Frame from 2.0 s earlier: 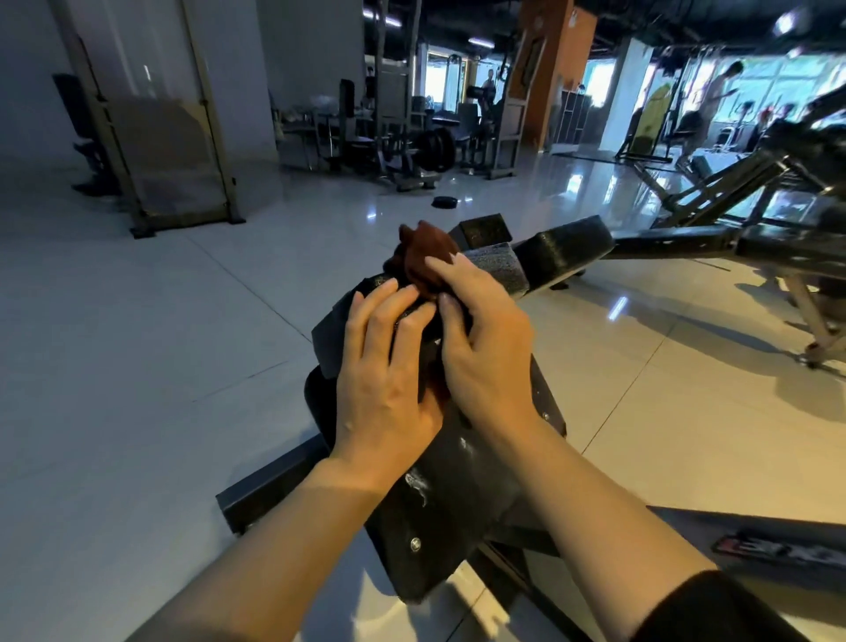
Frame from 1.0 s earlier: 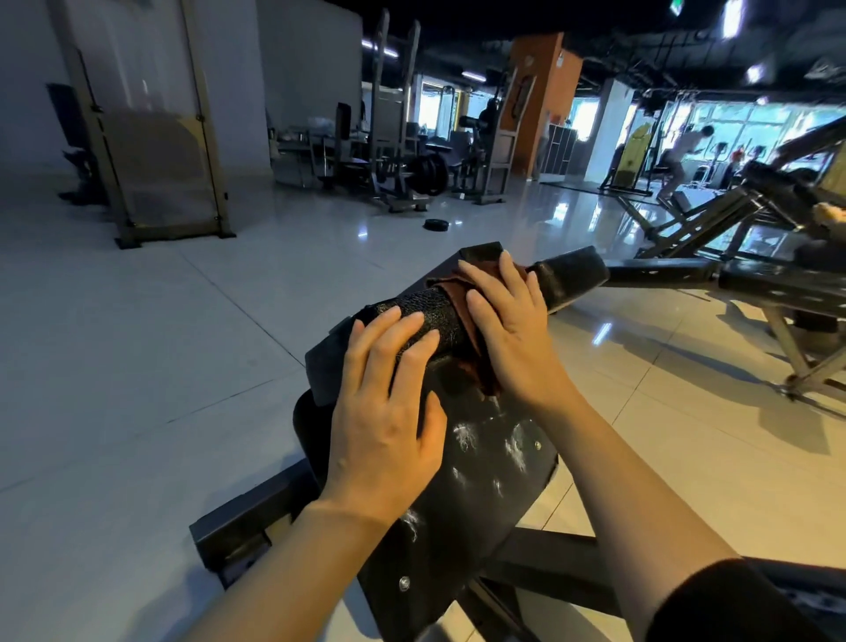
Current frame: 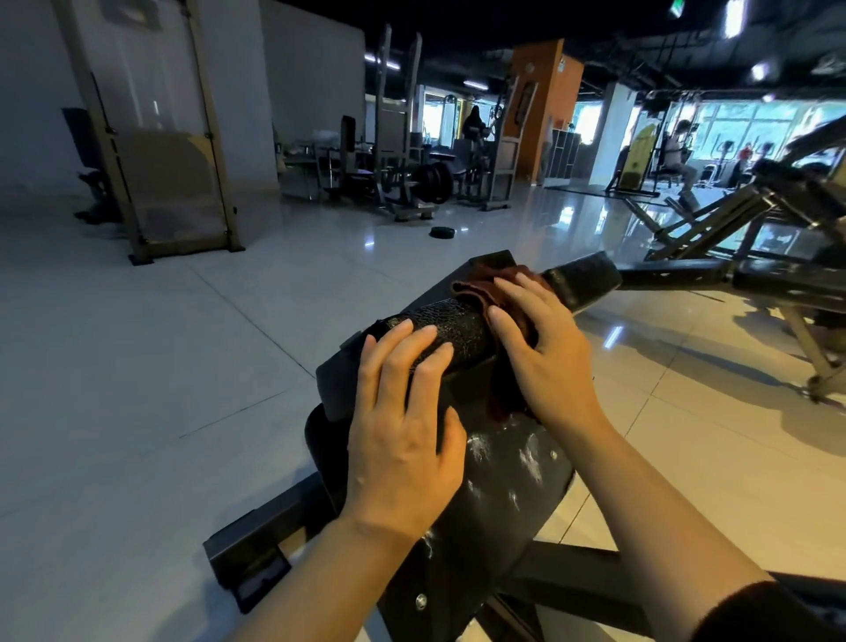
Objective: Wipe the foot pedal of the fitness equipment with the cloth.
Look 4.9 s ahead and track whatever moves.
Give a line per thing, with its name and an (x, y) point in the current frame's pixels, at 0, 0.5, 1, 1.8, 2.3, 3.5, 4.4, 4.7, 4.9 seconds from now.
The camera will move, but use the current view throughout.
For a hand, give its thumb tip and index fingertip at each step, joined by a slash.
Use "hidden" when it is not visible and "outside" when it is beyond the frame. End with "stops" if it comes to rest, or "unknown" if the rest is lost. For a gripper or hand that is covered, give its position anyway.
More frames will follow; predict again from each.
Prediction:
dark reddish-brown cloth: (496, 298) (488, 327) (466, 337) (414, 315) (371, 316) (447, 309) (379, 427) (373, 506) (413, 440)
left hand: (449, 405)/(444, 341) (447, 405)/(436, 331) (428, 402)/(390, 320) (391, 403)/(364, 320) (402, 407)/(374, 325) (420, 431)/(403, 348) (351, 542)/(340, 476) (355, 538)/(348, 480) (366, 555)/(357, 479)
right hand: (489, 310)/(494, 278) (469, 313)/(483, 271) (445, 321)/(474, 270) (420, 360)/(397, 320) (398, 342)/(379, 296) (455, 372)/(434, 323) (348, 464)/(363, 416) (377, 479)/(368, 437) (414, 470)/(419, 425)

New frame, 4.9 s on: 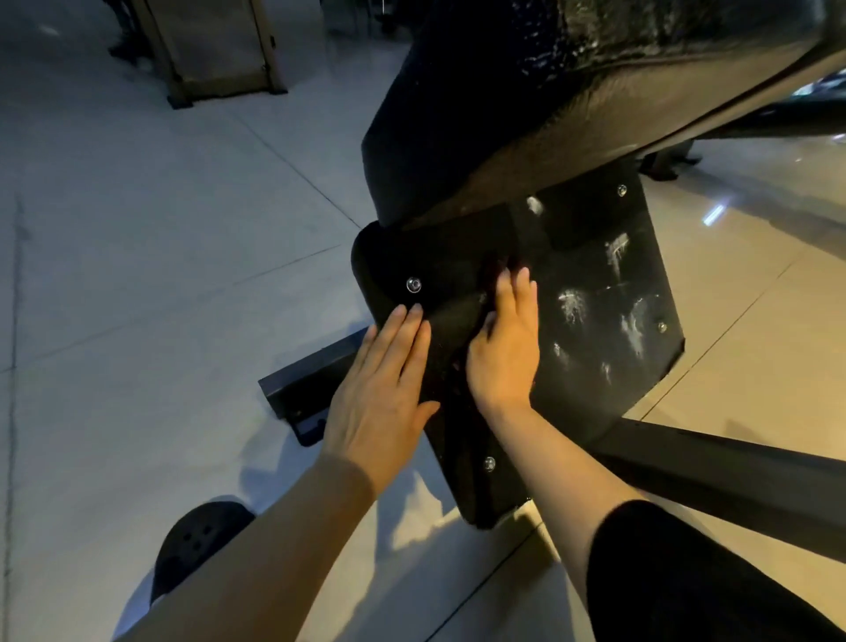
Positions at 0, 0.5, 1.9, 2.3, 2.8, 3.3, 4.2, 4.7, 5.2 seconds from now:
dark reddish-brown cloth: (492, 285) (493, 358) (491, 236) (438, 275) (529, 312) (622, 188) (676, 192) (617, 185) (520, 265)
left hand: (428, 409)/(419, 323) (416, 417)/(408, 334) (402, 381)/(394, 315) (395, 399)/(392, 325) (452, 375)/(451, 292) (471, 334)/(484, 221) (443, 328)/(466, 204) (439, 342)/(464, 214) (436, 341)/(462, 219)
right hand: (491, 321)/(502, 266) (431, 329)/(427, 261) (470, 292)/(478, 243) (448, 342)/(438, 288) (552, 282)/(560, 252) (597, 170)/(656, 127) (641, 189)/(695, 176) (590, 183)/(636, 152) (549, 235)/(578, 216)

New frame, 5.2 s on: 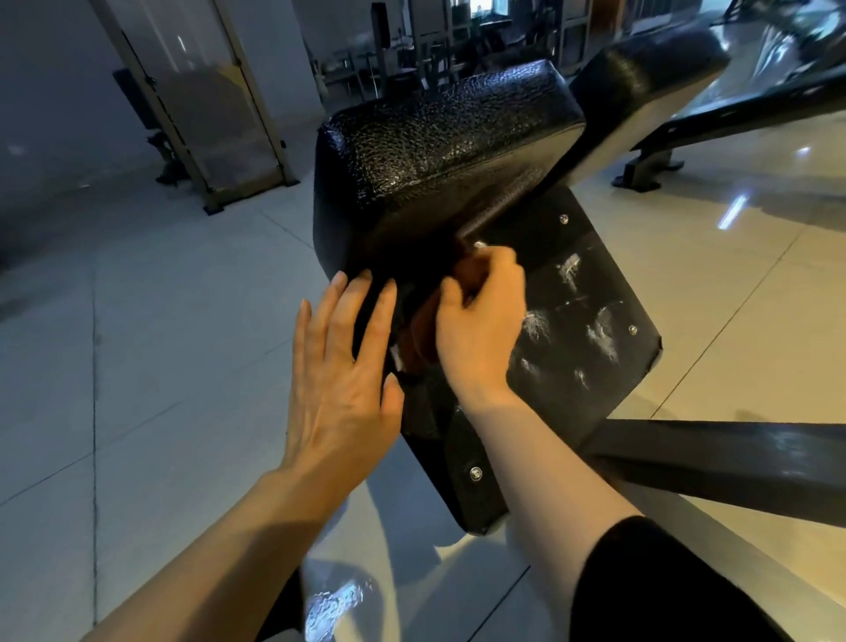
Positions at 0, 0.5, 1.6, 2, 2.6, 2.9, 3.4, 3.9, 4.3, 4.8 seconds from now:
dark reddish-brown cloth: (443, 302) (537, 228) (532, 230) (554, 206) (552, 199) (550, 198) (569, 182) (533, 203) (518, 225) (519, 222)
left hand: (385, 369)/(379, 279) (399, 361)/(390, 277) (401, 355)/(408, 276) (420, 345)/(429, 262) (428, 344)/(436, 263) (435, 345)/(444, 265) (439, 341)/(443, 262) (437, 346)/(441, 270) (423, 353)/(428, 278) (424, 347)/(424, 278)
right hand: (459, 276)/(477, 259) (533, 235)/(566, 212) (511, 244)/(536, 226) (528, 217)/(557, 205) (546, 205)/(566, 186) (546, 202)/(573, 167) (552, 190)/(583, 164) (516, 210)/(543, 179) (508, 227)/(524, 216) (494, 236)/(537, 205)

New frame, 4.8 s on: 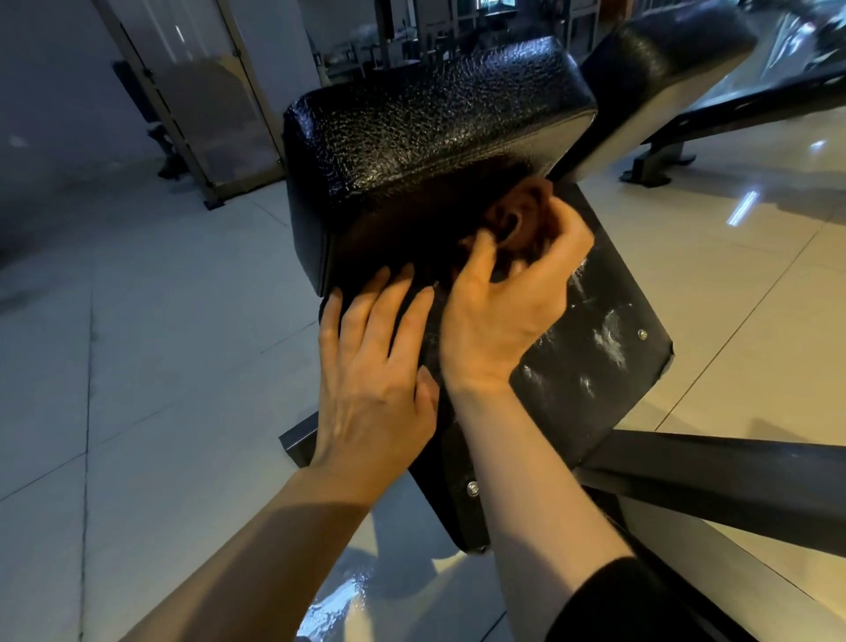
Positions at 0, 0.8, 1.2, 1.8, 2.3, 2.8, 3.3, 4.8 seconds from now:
dark reddish-brown cloth: (520, 222) (538, 197) (604, 196) (566, 200) (541, 286) (483, 272) (555, 262) (428, 258)
left hand: (415, 359)/(415, 283) (418, 373)/(426, 301) (426, 372)/(434, 299) (415, 372)/(423, 303) (392, 371)/(396, 290) (376, 380)/(377, 299) (356, 384)/(354, 306) (325, 383)/(310, 286)
right hand: (492, 238)/(540, 203) (520, 238)/(540, 199) (533, 179)/(573, 148) (530, 216)/(550, 186) (474, 252)/(482, 232) (463, 273)/(496, 248) (468, 247)/(505, 219) (404, 286)/(434, 224)

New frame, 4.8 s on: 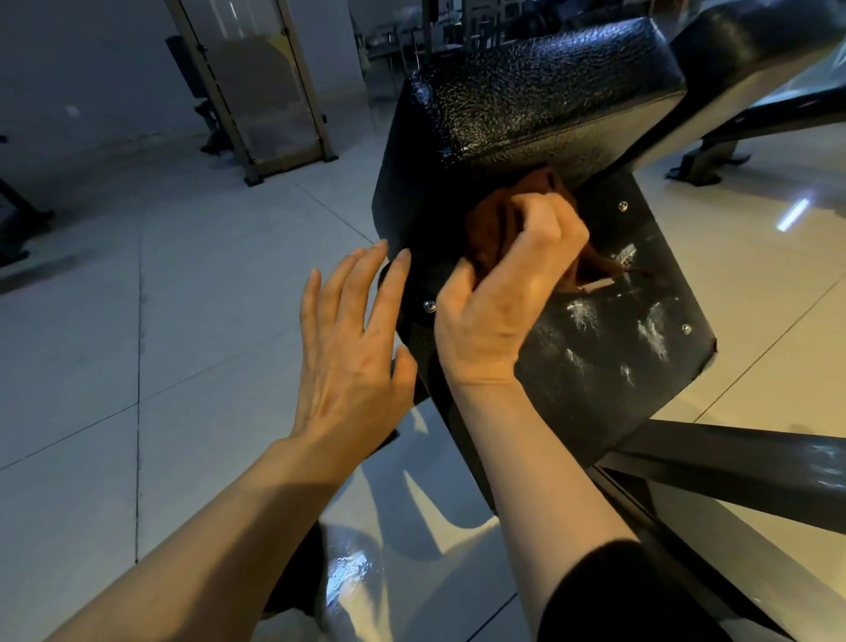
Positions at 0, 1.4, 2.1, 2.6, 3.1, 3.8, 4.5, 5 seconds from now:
dark reddish-brown cloth: (509, 228) (462, 279) (457, 264) (470, 376) (481, 380) (497, 284) (471, 230) (529, 254)
left hand: (395, 342)/(392, 249) (413, 355)/(407, 260) (415, 352)/(404, 264) (431, 330)/(436, 315) (503, 392)/(471, 329) (461, 289)/(447, 255) (399, 340)/(395, 239) (411, 343)/(396, 239)
right hand: (480, 254)/(521, 194) (471, 285)/(477, 251) (445, 264)/(469, 229) (472, 331)/(527, 272) (504, 313)/(515, 303) (480, 298)/(539, 254) (442, 224)/(486, 200) (509, 259)/(546, 246)

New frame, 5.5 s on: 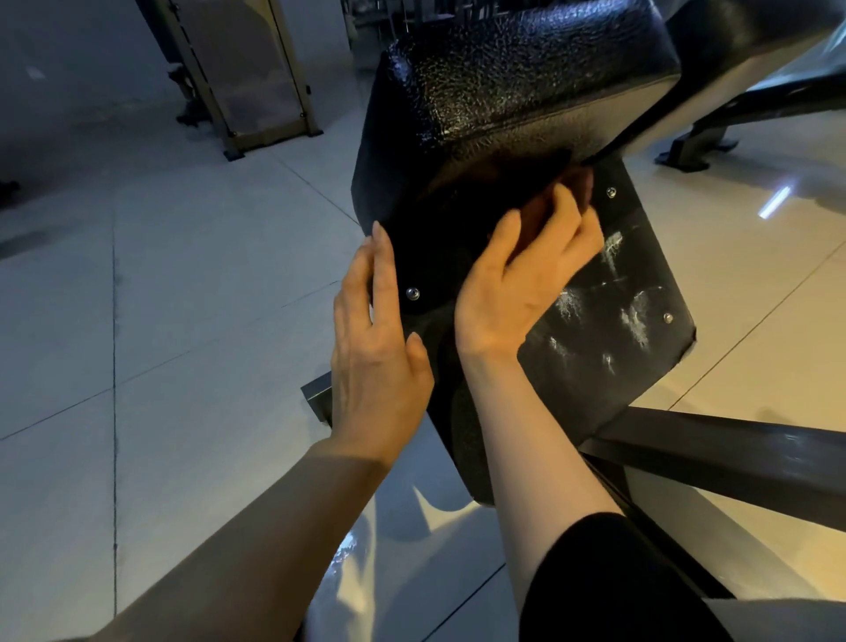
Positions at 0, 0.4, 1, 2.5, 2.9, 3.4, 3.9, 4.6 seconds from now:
dark reddish-brown cloth: (542, 212) (564, 216) (496, 230) (439, 250) (508, 228) (502, 218) (481, 224) (492, 262)
left hand: (404, 331)/(370, 231) (423, 323)/(385, 224) (422, 325)/(381, 228) (399, 331)/(365, 241) (403, 338)/(367, 235) (393, 342)/(372, 237) (385, 338)/(359, 232) (412, 326)/(371, 229)
right hand: (517, 222)/(551, 200) (540, 228)/(582, 203) (451, 258)/(486, 220) (415, 264)/(429, 236) (425, 254)/(453, 214) (457, 235)/(530, 188) (441, 218)/(505, 204) (480, 253)/(517, 232)

